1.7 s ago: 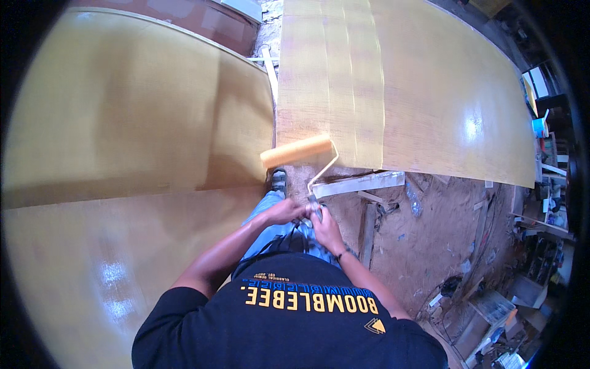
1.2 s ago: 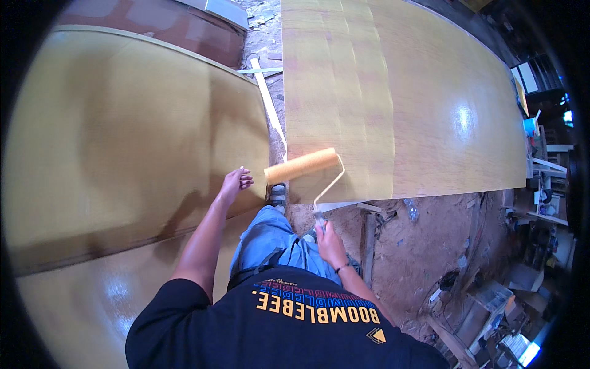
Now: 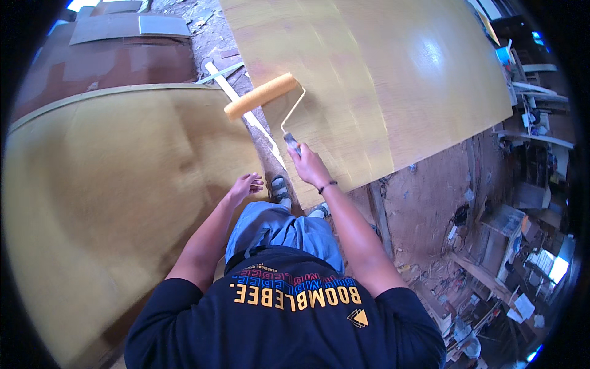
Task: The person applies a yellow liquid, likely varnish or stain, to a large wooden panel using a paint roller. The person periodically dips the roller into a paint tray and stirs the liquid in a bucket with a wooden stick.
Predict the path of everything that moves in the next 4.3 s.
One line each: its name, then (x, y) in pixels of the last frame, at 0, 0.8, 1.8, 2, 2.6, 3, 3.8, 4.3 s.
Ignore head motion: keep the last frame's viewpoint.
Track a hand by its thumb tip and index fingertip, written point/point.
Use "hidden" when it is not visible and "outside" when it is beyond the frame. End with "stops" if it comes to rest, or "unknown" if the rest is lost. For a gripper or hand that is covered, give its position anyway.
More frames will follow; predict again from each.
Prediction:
yellow paint roller: (262, 96) (303, 138) (328, 190) (322, 149) (336, 141) (360, 181) (333, 92) (351, 151)
left hand: (255, 173)/(260, 179) (260, 169)/(269, 175) (265, 169)/(280, 175) (265, 177)/(283, 180) (265, 182)/(284, 179) (266, 180)/(284, 177) (269, 178)/(289, 181) (246, 134)/(266, 135)
right hand: (292, 152)/(300, 153) (319, 200)/(324, 201) (340, 247)/(343, 247) (335, 208)/(338, 206) (358, 192)/(358, 191) (372, 233)/(372, 232) (355, 142)/(357, 148) (369, 206)/(373, 209)

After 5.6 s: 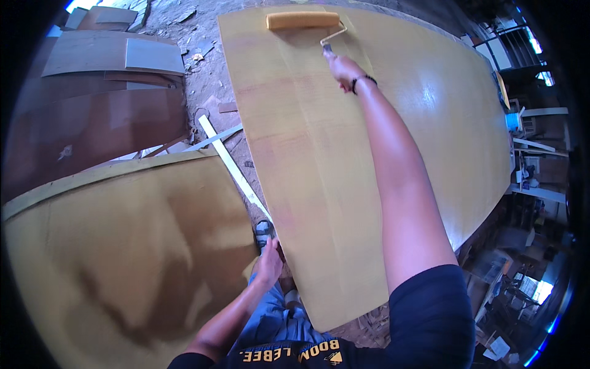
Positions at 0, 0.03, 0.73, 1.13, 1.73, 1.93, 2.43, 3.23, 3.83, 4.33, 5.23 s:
yellow paint roller: (303, 20) (305, 26) (354, 278) (341, 302) (292, 169) (244, 77) (219, 15) (322, 271) (367, 317) (373, 282) (308, 50)
left hand: (268, 239)/(289, 235) (267, 239)/(289, 235) (271, 272)/(292, 269) (263, 277)/(291, 271) (265, 271)/(297, 277) (267, 263)/(298, 275) (274, 268)/(303, 279) (248, 298)/(273, 283) (274, 305)/(293, 289) (277, 300)/(296, 286) (290, 302)/(308, 293)
right hand: (325, 50)/(332, 71) (328, 61)/(335, 81) (358, 325)/(362, 323) (353, 346)/(356, 343) (314, 235)/(323, 233) (269, 132)/(279, 142) (232, 43)/(240, 59) (336, 313)/(341, 308) (365, 352)/(366, 348) (378, 321)/(379, 318) (330, 86)/(340, 103)

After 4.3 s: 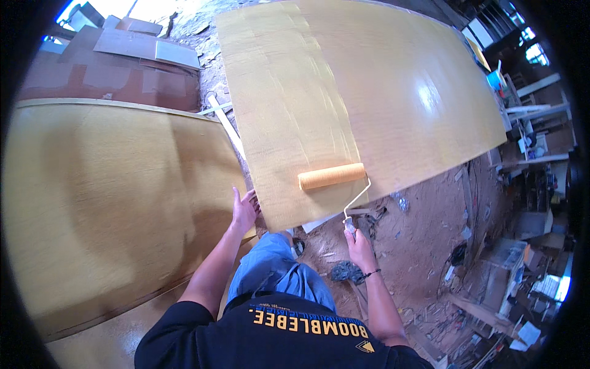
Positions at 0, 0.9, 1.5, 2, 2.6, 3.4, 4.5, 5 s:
yellow paint roller: (332, 176) (262, 20) (258, 4) (265, 34) (310, 162) (360, 202) (297, 11) outside
left hand: (234, 188)/(258, 189) (246, 191)/(267, 190) (250, 197)/(271, 197) (248, 193)/(268, 191) (241, 216)/(259, 211) (241, 217)/(256, 212) (252, 201)/(263, 198) (256, 192)/(267, 191)
right hand: (348, 232)/(353, 236) (276, 36)/(286, 46) (266, 16)/(272, 20) (286, 62)/(290, 66) (323, 227)/(324, 226) (369, 258)/(372, 265) (310, 25)/(315, 36) (304, 11)/(309, 12)

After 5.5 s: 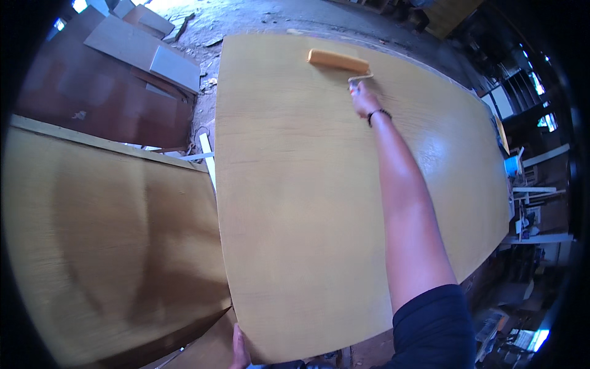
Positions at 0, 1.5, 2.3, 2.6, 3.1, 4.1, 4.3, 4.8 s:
yellow paint roller: (339, 62) (382, 343) (382, 311) (385, 295) (389, 258) (360, 58) (357, 47) (357, 43)
left hand: (237, 328)/(248, 314) (242, 356)/(250, 336) (243, 352)/(249, 332) (243, 350)/(250, 330) (245, 356)/(252, 335) outside/(261, 355) outside/(265, 356) outside/(270, 358)
right hand: (346, 91)/(352, 82) outside/(384, 366) (379, 355)/(387, 346) (382, 344)/(389, 333) (383, 312)/(391, 301) (366, 87)/(368, 81) (363, 72)/(364, 64) (362, 64)/(362, 60)

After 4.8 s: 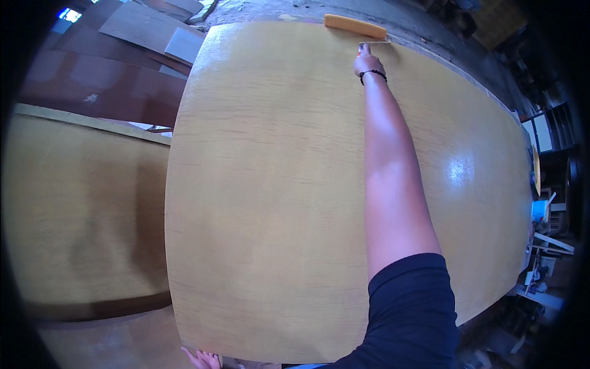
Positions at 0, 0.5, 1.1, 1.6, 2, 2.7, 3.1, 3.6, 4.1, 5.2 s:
yellow paint roller: (356, 27) (353, 60) (330, 271) (309, 361) (308, 366) (310, 354) (309, 364) (350, 366) (359, 354) (357, 356)
left hand: (181, 350)/(201, 339) (179, 345)/(197, 331) (175, 334)/(193, 319) (196, 355)/(210, 348) (201, 356)/(215, 350) (198, 361)/(209, 358) (208, 359)/(212, 356) (207, 354)/(211, 351) (208, 358)/(212, 354) (209, 360)/(213, 356)
right hand: (361, 53)/(364, 48) (358, 109)/(364, 98) (320, 316)/(331, 308) outside outside outside outside outside outside outside

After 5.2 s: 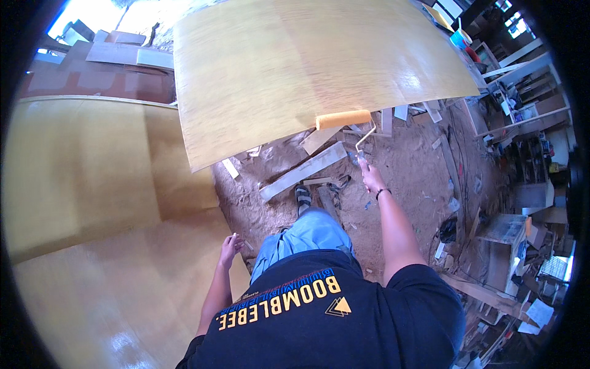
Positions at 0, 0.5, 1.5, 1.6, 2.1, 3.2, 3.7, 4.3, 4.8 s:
yellow paint roller: (344, 119) (320, 128) (315, 145) (316, 144) (300, 123) (341, 107) (312, 45) outside outside
left hand: (235, 234)/(239, 236) (232, 257)/(235, 260) (236, 251)/(238, 253) (233, 252)/(236, 253) (240, 261)/(241, 263) (234, 239)/(239, 242) (211, 182)/(231, 181) (214, 185)/(231, 183) (217, 186)/(236, 187)
right hand: (361, 161)/(363, 175) (350, 164)/(354, 177) (340, 180)/(344, 191) (339, 182)/(342, 194) (320, 164)/(324, 175) (360, 144)/(360, 159) (328, 72)/(332, 86) (294, 15)/(299, 22) (292, 4)/(295, 2)

